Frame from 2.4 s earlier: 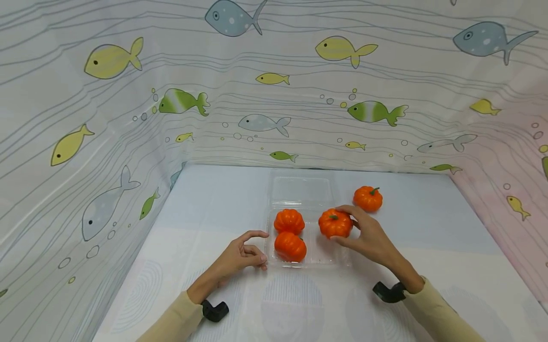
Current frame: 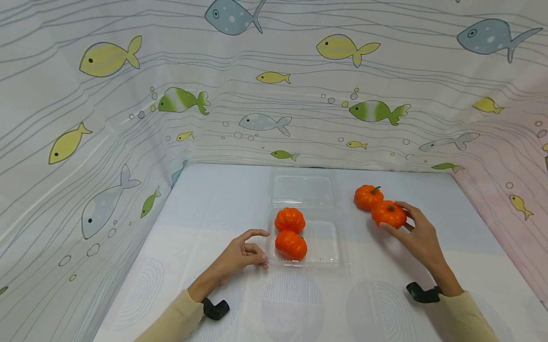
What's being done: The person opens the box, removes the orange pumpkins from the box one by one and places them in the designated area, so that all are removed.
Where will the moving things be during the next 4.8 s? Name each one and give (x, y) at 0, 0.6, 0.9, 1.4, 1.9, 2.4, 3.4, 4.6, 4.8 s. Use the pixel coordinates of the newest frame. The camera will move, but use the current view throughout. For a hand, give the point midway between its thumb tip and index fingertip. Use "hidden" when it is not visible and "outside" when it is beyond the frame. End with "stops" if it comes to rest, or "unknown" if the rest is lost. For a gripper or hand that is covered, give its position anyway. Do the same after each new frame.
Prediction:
small orange pumpkin: (389, 216) (400, 213) (401, 209) (402, 205) stops
right hand: (386, 215) (398, 210) (400, 207) (401, 202) (400, 199) (400, 200) (382, 192) (320, 218) (312, 224)

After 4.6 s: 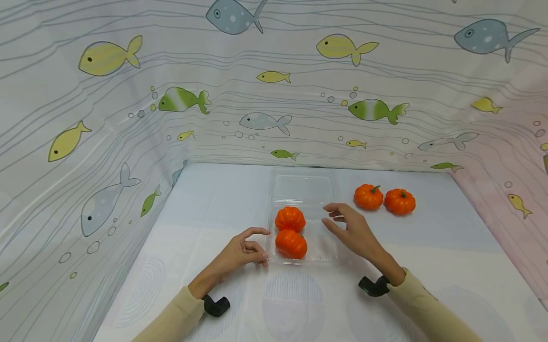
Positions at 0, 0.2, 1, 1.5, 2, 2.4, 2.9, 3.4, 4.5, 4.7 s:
small orange pumpkin: (291, 244) (291, 244) (290, 244) (289, 244) (284, 247) (284, 246) (288, 242) (294, 238) (318, 226) (323, 224)
right hand: (320, 216) (312, 223) (295, 242) (288, 246) (281, 245) (281, 243) (283, 242) (289, 238) (315, 226) (320, 225)

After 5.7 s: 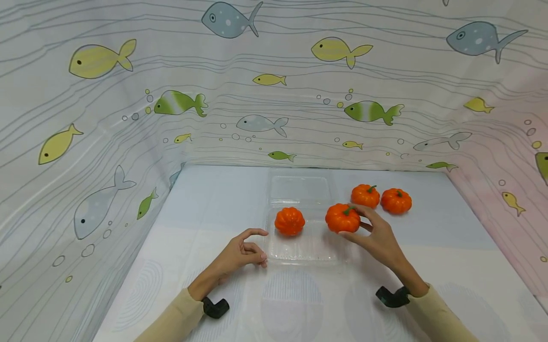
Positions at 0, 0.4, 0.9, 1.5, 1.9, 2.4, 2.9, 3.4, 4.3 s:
small orange pumpkin: (342, 219) (351, 218) (360, 217) (367, 218) (371, 219) stops
right hand: (341, 220) (350, 219) (360, 218) (368, 219) (370, 220) (371, 220) (372, 220) (379, 209) (357, 200)

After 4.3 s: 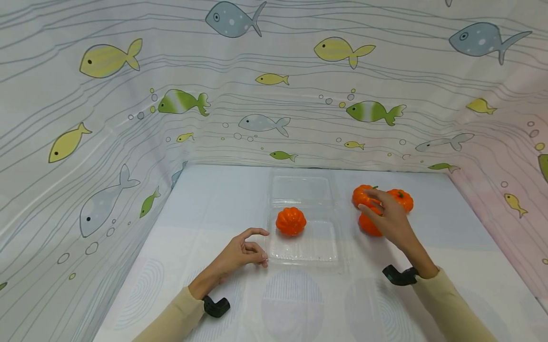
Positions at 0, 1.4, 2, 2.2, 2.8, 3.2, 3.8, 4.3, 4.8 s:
small orange pumpkin: (291, 221) (291, 221) (288, 226) (287, 230) (290, 235) (289, 236) (289, 233) (291, 230) (295, 225)
right hand: (358, 200) (298, 204) (285, 218) (282, 224) (284, 233) (281, 235) (282, 234) (284, 231) (287, 225)

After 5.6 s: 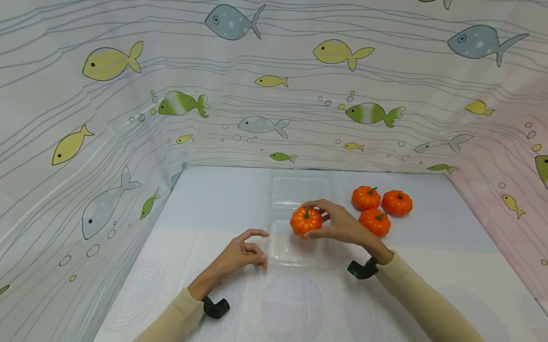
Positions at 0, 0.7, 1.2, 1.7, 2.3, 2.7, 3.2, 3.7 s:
small orange pumpkin: (306, 221) (325, 219) (341, 218) (358, 219) (379, 220) (397, 220) (408, 220) (412, 225)
right hand: (299, 222) (319, 220) (337, 217) (354, 218) (378, 219) (395, 218) (407, 217) (410, 221)

